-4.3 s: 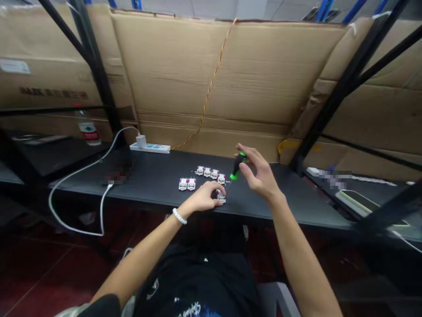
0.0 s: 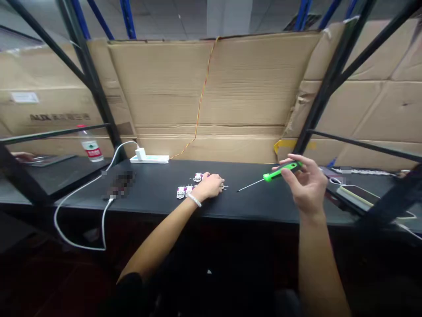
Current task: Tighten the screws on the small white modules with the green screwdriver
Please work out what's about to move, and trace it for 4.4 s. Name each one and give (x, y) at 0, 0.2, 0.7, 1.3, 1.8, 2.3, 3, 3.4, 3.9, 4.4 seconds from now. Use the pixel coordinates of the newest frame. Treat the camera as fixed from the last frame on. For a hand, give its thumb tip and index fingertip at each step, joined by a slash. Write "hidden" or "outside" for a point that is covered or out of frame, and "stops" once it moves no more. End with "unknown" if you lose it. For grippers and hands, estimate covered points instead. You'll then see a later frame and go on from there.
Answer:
green and black screwdriver: (270, 176) (273, 175) (278, 175) (280, 175) (276, 174) (271, 175) (240, 193) (236, 200) (231, 202) (230, 200)
left hand: (221, 190)/(224, 186) (217, 195)/(222, 191) (219, 197)/(222, 190) (225, 187)/(227, 187) (225, 177)/(226, 180) (225, 175)/(223, 178) (219, 179)/(216, 186) (217, 186)/(215, 191) stops
right hand: (280, 168)/(288, 156) (282, 169)/(290, 155) (288, 169)/(298, 155) (287, 169)/(297, 156) (286, 167)/(294, 155) (279, 168)/(287, 156) (225, 192)/(224, 189) (221, 194)/(217, 192) (220, 194)/(217, 196) (220, 194)/(217, 196)

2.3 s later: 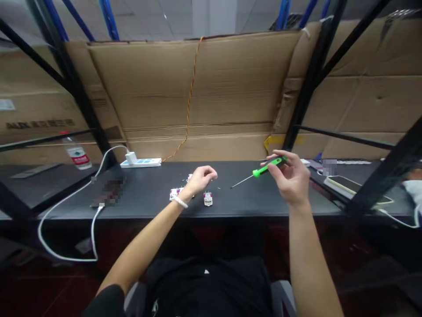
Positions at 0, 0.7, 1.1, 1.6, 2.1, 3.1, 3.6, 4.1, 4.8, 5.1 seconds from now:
green and black screwdriver: (259, 172) (229, 192) (226, 199) (221, 202) (220, 200) (223, 193) (241, 186) (248, 185) stops
left hand: (216, 175)/(215, 178) (208, 180)/(207, 187) (206, 187)/(205, 192) (205, 187)/(204, 192) (204, 188)/(204, 192) (206, 184)/(206, 186) (210, 199)/(211, 202) (209, 200)/(210, 204) (206, 197)/(209, 200) (206, 197)/(208, 199)
right hand: (266, 165)/(273, 153) (215, 193)/(214, 189) (211, 195)/(206, 193) (210, 194)/(207, 197) (210, 195)/(207, 197) (211, 189)/(210, 191) (237, 189)/(237, 176) (244, 188)/(246, 172) stops

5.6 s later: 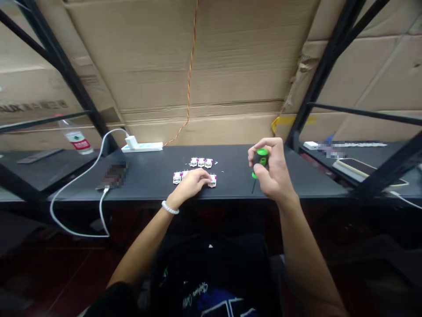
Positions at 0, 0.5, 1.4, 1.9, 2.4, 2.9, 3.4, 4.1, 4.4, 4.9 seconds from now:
green and black screwdriver: (258, 165) (258, 165) (257, 165) (257, 165) (257, 166) (253, 165) (242, 158) (236, 160) (238, 159) (241, 159)
left hand: (210, 180)/(211, 182) (209, 181)/(211, 185) (209, 182)/(213, 185) (209, 182)/(213, 186) (210, 182)/(211, 185) (211, 182)/(216, 181) (214, 184)/(216, 186) (219, 186)/(218, 187) stops
right hand: (252, 169)/(256, 152) (251, 169)/(255, 152) (250, 170)/(252, 152) (251, 171)/(253, 152) (250, 171)/(252, 152) (246, 165)/(253, 143) (240, 154)/(250, 136) (233, 157)/(241, 140) (236, 156)/(244, 138) (240, 155)/(249, 136)

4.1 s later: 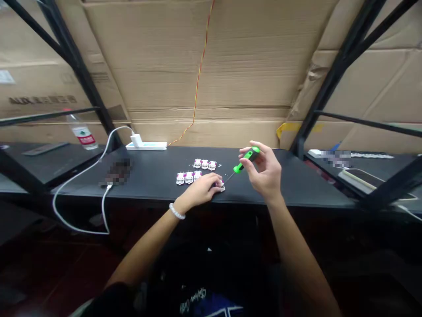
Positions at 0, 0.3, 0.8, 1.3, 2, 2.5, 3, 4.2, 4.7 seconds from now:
green and black screwdriver: (242, 164) (245, 163) (248, 163) (250, 163) (251, 163) (252, 163) (257, 163) (233, 178) (233, 180)
left hand: (222, 189)/(221, 190) (223, 188)/(221, 190) (223, 188)/(221, 190) (223, 188)/(221, 190) (222, 186)/(221, 189) (222, 184)/(222, 187) (221, 187)/(224, 192) (223, 177)/(221, 178) (223, 177)/(217, 176)
right hand: (240, 161)/(248, 144) (243, 160)/(252, 143) (247, 159)/(257, 141) (248, 159)/(258, 141) (249, 159)/(259, 141) (248, 159)/(259, 141) (257, 156)/(263, 140) (224, 179)/(223, 181) (222, 179)/(220, 180)

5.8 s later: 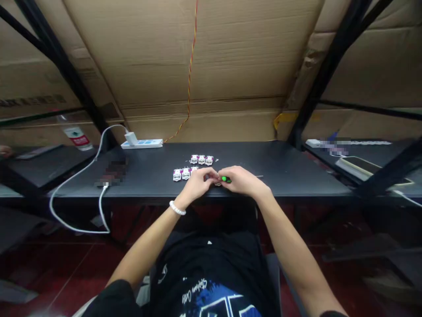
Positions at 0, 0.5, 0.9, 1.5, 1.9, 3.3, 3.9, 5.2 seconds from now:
green and black screwdriver: (226, 180) (227, 180) (227, 180) (229, 176) (237, 159) (242, 156) (244, 156) (246, 155)
right hand: (222, 182)/(221, 185) (222, 183)/(221, 186) (222, 184)/(222, 188) (228, 180)/(221, 179) (241, 154)/(243, 139) (246, 151)/(252, 134) stops

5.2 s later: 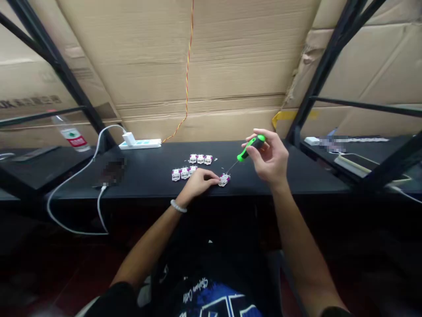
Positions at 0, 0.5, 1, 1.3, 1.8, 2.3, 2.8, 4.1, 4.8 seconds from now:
green and black screwdriver: (245, 153) (233, 172) (229, 174) (229, 174) (229, 173) (229, 174) (229, 174) (157, 160) (149, 135)
right hand: (247, 148)/(252, 132) (228, 177)/(225, 176) (223, 178)/(220, 177) (222, 178)/(220, 177) (222, 178)/(220, 177) (223, 178)/(220, 179) (223, 178)/(220, 178) (137, 178)/(116, 175) (146, 142)/(132, 132)

